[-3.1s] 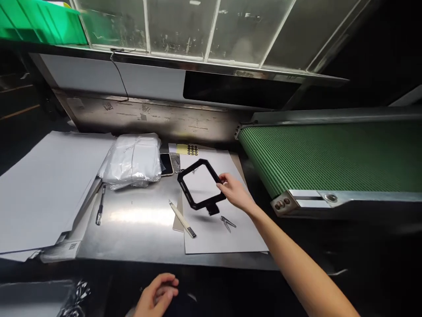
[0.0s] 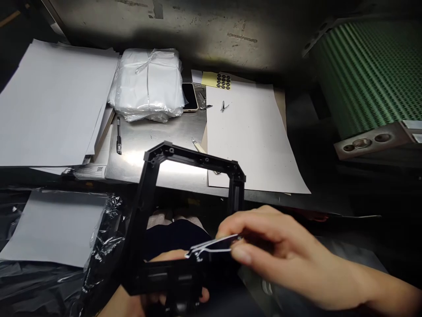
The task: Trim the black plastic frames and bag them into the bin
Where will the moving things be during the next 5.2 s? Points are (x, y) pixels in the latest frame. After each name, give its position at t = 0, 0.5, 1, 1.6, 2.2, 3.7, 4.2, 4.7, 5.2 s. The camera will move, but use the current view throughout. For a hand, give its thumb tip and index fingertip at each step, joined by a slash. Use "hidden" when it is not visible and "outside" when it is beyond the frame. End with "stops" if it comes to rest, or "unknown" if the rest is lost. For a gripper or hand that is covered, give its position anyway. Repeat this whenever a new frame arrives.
black plastic frame: hidden hidden (171, 196) (165, 187) (164, 187) (165, 185) (161, 185) (163, 184) (156, 184)
metal nail clipper: (212, 247) (259, 180) (251, 153) (248, 157) stops
cream craft knife: (203, 153) (203, 153) (203, 153) (186, 154) (174, 164) (169, 178) (189, 154) (185, 156) (191, 152)
right hand: (230, 248)/(222, 253) (279, 178)/(260, 171) (248, 148)/(250, 143) (192, 155)/(188, 154) (183, 162)/(173, 163) (169, 170)/(169, 177) (163, 163)/(163, 165) (154, 160)/(154, 165) (187, 188)/(171, 188)

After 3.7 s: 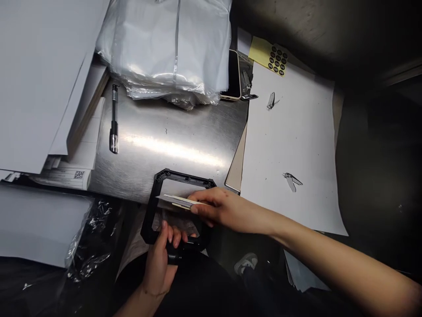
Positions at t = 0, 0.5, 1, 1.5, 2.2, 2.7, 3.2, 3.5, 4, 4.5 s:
black plastic frame: (179, 211) (175, 212) (177, 210) (176, 228) hidden hidden hidden hidden outside outside
cream craft knife: (188, 203) (218, 166) (212, 169) (222, 164) stops
clear plastic bag: hidden hidden hidden hidden hidden hidden hidden (196, 83) (251, 247) (271, 260)
left hand: (166, 218)/(171, 241) (167, 219)/(171, 240) (165, 218)/(170, 240) (153, 228)/(163, 246) unknown
right hand: (197, 203)/(197, 215) (183, 182)/(181, 181) (171, 178)/(168, 183) (228, 243)/(201, 240) (186, 71)/(183, 80) (179, 73)/(184, 74) (178, 73)/(181, 74) (212, 11)/(205, 44) unknown

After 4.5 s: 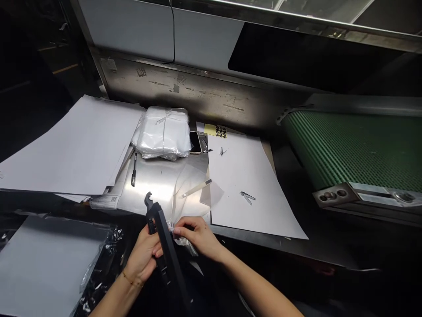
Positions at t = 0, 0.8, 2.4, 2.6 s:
black plastic frame: (168, 255) (185, 263) (211, 299) (199, 312)
clear plastic bag: (193, 204) (225, 228) (243, 273) (234, 276)
left hand: (172, 226)/(162, 229) (189, 232)/(175, 233) (207, 259)/(204, 255) (206, 262)/(202, 257)
right hand: (173, 230)/(174, 235) (197, 237)/(201, 239) (267, 307)/(254, 304) outside

